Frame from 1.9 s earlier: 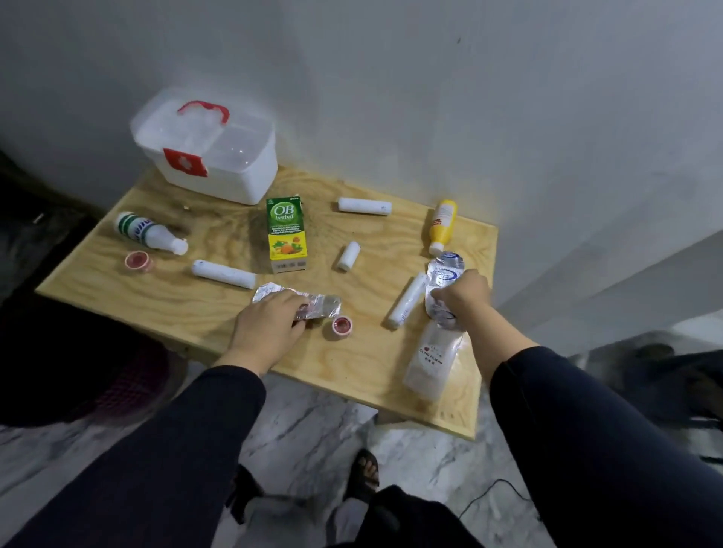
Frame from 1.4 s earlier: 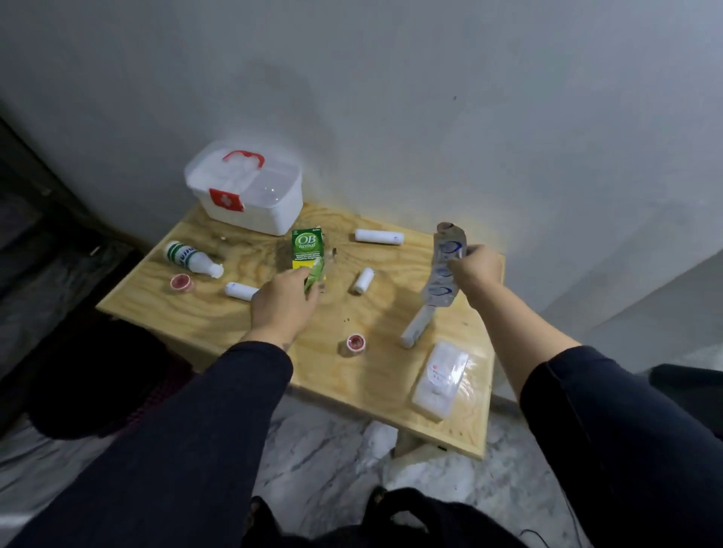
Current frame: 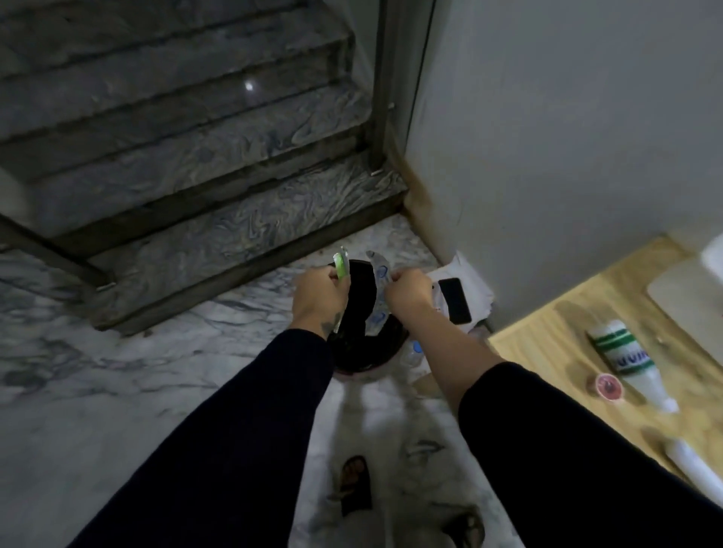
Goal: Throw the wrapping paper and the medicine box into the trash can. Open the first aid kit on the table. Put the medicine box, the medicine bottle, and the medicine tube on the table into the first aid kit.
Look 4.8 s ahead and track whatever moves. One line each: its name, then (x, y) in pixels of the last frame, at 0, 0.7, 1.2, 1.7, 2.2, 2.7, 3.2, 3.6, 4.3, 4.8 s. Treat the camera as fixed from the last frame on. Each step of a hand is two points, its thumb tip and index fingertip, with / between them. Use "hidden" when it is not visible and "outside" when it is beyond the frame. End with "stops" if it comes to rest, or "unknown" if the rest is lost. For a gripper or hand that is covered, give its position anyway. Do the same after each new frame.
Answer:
white first aid kit with red handle: (695, 299) (695, 299) (695, 299) (695, 299) outside outside outside outside outside outside
left hand: (346, 272)/(343, 287) (411, 233)/(403, 220) outside outside outside outside outside outside outside outside
right hand: (399, 288)/(393, 299) (470, 254)/(466, 239) outside outside outside outside outside outside outside outside

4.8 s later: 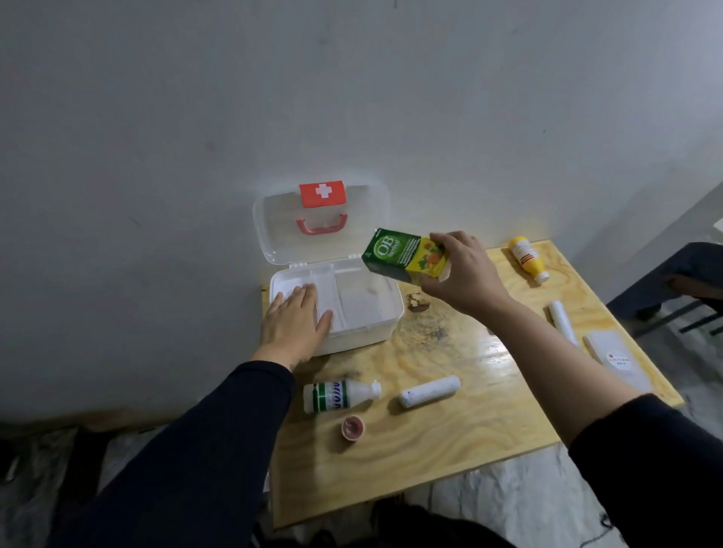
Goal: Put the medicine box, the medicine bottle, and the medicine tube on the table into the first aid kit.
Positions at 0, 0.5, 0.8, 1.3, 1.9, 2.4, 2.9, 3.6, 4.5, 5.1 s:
green and yellow medicine box: (406, 256) (354, 288) (345, 294) (350, 306) stops
clear flat plastic bottle: (617, 358) (617, 358) (617, 358) (617, 358) (616, 359) (616, 359) (631, 310) (407, 275) (343, 290) (345, 292)
left hand: (328, 307)/(310, 282) (330, 307)/(309, 279) (330, 308)/(309, 278) (338, 294)/(321, 276) (537, 335)/(528, 328) (604, 354)/(590, 343) (584, 324)/(569, 312) (369, 313)/(346, 300) (347, 326)/(311, 299) (345, 325)/(308, 296)
right hand: (417, 274)/(434, 231) (359, 300)/(361, 269) (346, 303)/(341, 279) (365, 288)/(362, 265) (590, 353)/(586, 334) (614, 376)/(639, 374) (633, 336)/(651, 335) (431, 289)/(429, 261) (337, 305)/(336, 274) (374, 361)/(369, 350)

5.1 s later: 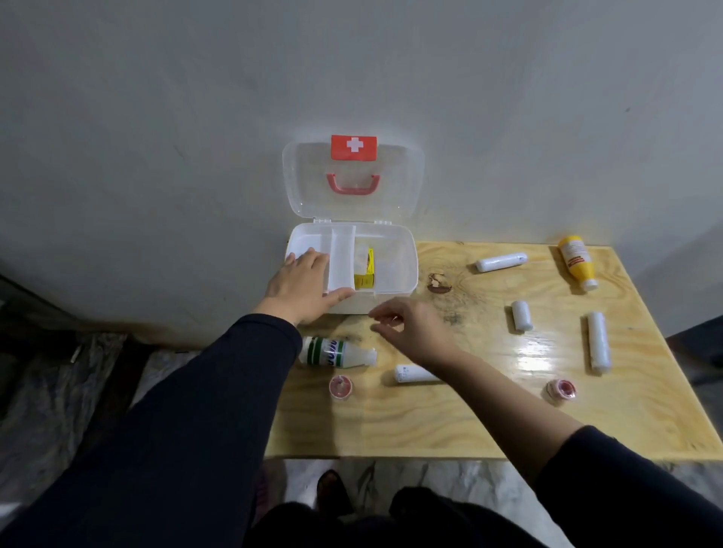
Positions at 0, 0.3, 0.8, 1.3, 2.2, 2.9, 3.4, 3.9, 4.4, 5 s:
white bottle with green label: (336, 353) (336, 351) (394, 313) (394, 234) hidden (390, 238) stops
yellow bottle with white cap: (577, 261) (577, 261) (577, 261) (577, 261) (577, 261) (582, 258) (602, 240) (504, 188) (400, 258) (400, 261)
left hand: (352, 286)/(324, 251) (351, 287)/(324, 254) (351, 286)/(323, 250) (349, 285)/(323, 246) (442, 212)/(439, 198) (543, 266)/(535, 258) (544, 260)/(535, 249) (455, 223)/(450, 209) (390, 272)/(353, 240) (391, 273)/(353, 240)
right hand: (373, 327)/(371, 315) (363, 359)/(360, 340) (396, 300)/(394, 275) (400, 218)/(400, 198) (509, 238)/(504, 226) (584, 282)/(593, 264) (614, 229)/(612, 214) (519, 156)/(514, 142) (401, 236)/(399, 219) (421, 255)/(421, 238)

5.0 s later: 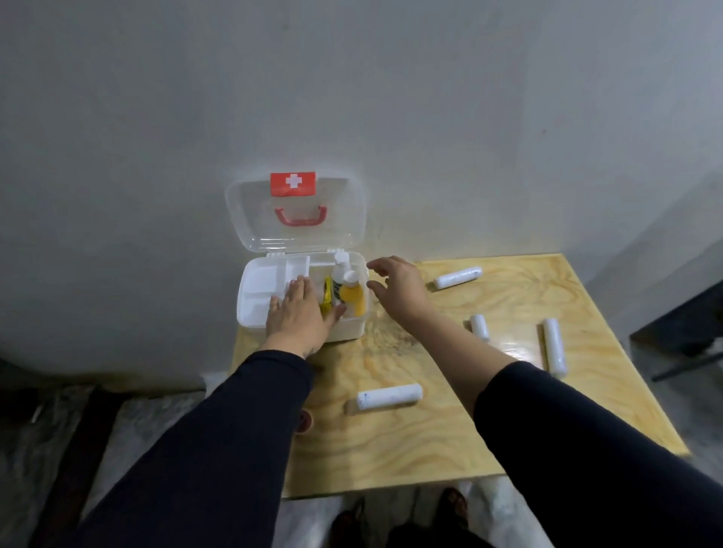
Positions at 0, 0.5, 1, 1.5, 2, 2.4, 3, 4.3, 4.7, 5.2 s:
long white roll: (555, 347) (543, 324) (531, 302) (448, 277) (439, 237) (325, 254) (315, 293) (323, 306) stops
long white roll: (458, 278) (458, 278) (458, 278) (437, 286) (440, 230) (339, 248) (321, 289) (331, 292) stops
short white roll: (479, 328) (479, 328) (479, 328) (479, 328) (479, 328) (479, 328) (479, 328) (416, 333) (379, 395) (339, 275)
long white roll: (390, 397) (390, 397) (390, 397) (390, 397) (390, 397) (390, 397) (390, 397) (390, 397) (376, 400) (332, 291)
left hand: (343, 301)/(305, 272) (436, 268)/(435, 262) (453, 281)/(448, 278) (429, 276)/(418, 267) (414, 260)/(413, 243) (317, 299)/(296, 269) (304, 316)/(275, 284) (301, 320)/(274, 285) (301, 316)/(273, 284) (285, 312)/(242, 273)
right hand: (371, 281)/(370, 264) (530, 311)/(531, 300) (530, 297)/(536, 292) (467, 277)/(450, 271) (435, 224)/(451, 240) (327, 249)/(336, 243) (310, 297)/(315, 272) (413, 333)/(411, 319) (375, 401)/(368, 389) (314, 284)/(326, 278)

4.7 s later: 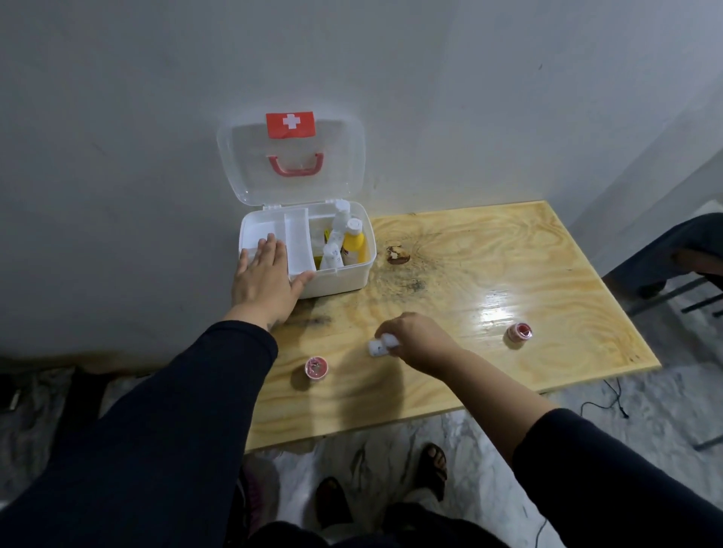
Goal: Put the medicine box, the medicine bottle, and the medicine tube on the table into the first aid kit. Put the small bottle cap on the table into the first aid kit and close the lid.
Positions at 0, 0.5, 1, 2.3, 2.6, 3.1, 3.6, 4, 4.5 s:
short white roll: (390, 340) (349, 220) (285, 215) (255, 260) stops
long white roll: (384, 347) (340, 240) (303, 249) (298, 242) stops
small red and white cap: (520, 332) hidden hidden hidden (506, 342) (356, 352) (301, 361) (280, 226) (258, 220)
small red and white cap: (316, 368) (316, 368) (316, 368) (316, 368) (316, 368) (316, 368) (293, 296) (273, 234) (254, 231)
left hand: (309, 267)/(276, 237) (293, 263)/(243, 226) (291, 268)/(239, 231) (502, 335)/(482, 314) (469, 351)/(449, 332) (319, 380)/(310, 372) (243, 355)/(237, 340) (254, 272)/(236, 252) (277, 271)/(252, 244)
right hand: (388, 344)/(379, 334) (326, 229)/(336, 224) (267, 228)/(289, 227) (523, 331)/(511, 313) (508, 342)/(493, 340) (349, 358)/(339, 348) (299, 365)/(288, 360) (266, 239)/(266, 224) (250, 231)/(252, 216)

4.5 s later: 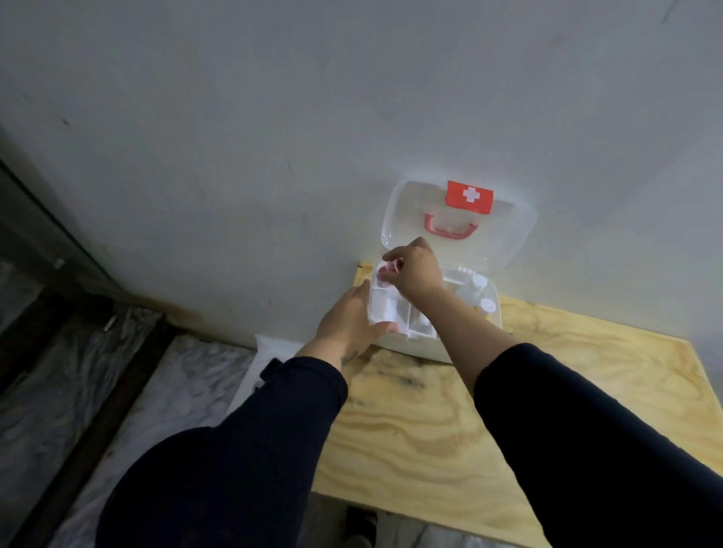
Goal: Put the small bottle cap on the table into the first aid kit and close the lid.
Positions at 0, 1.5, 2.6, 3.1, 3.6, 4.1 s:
white first aid kit with red handle: (441, 282) (441, 282) (445, 302) (438, 312) (437, 304) (439, 289)
small red and white cap: (395, 267) (403, 283) (409, 287) hidden hidden hidden
left hand: (398, 323)/(378, 284) (400, 322)/(373, 280) (405, 297)/(375, 264) (424, 315)/(412, 272) (421, 324)/(409, 267) (423, 304)/(414, 252)
right hand: (383, 273)/(387, 258) (405, 285)/(399, 287) (488, 253)/(484, 231) (452, 359)/(449, 328) (451, 335)/(474, 291) (454, 318)/(472, 275)

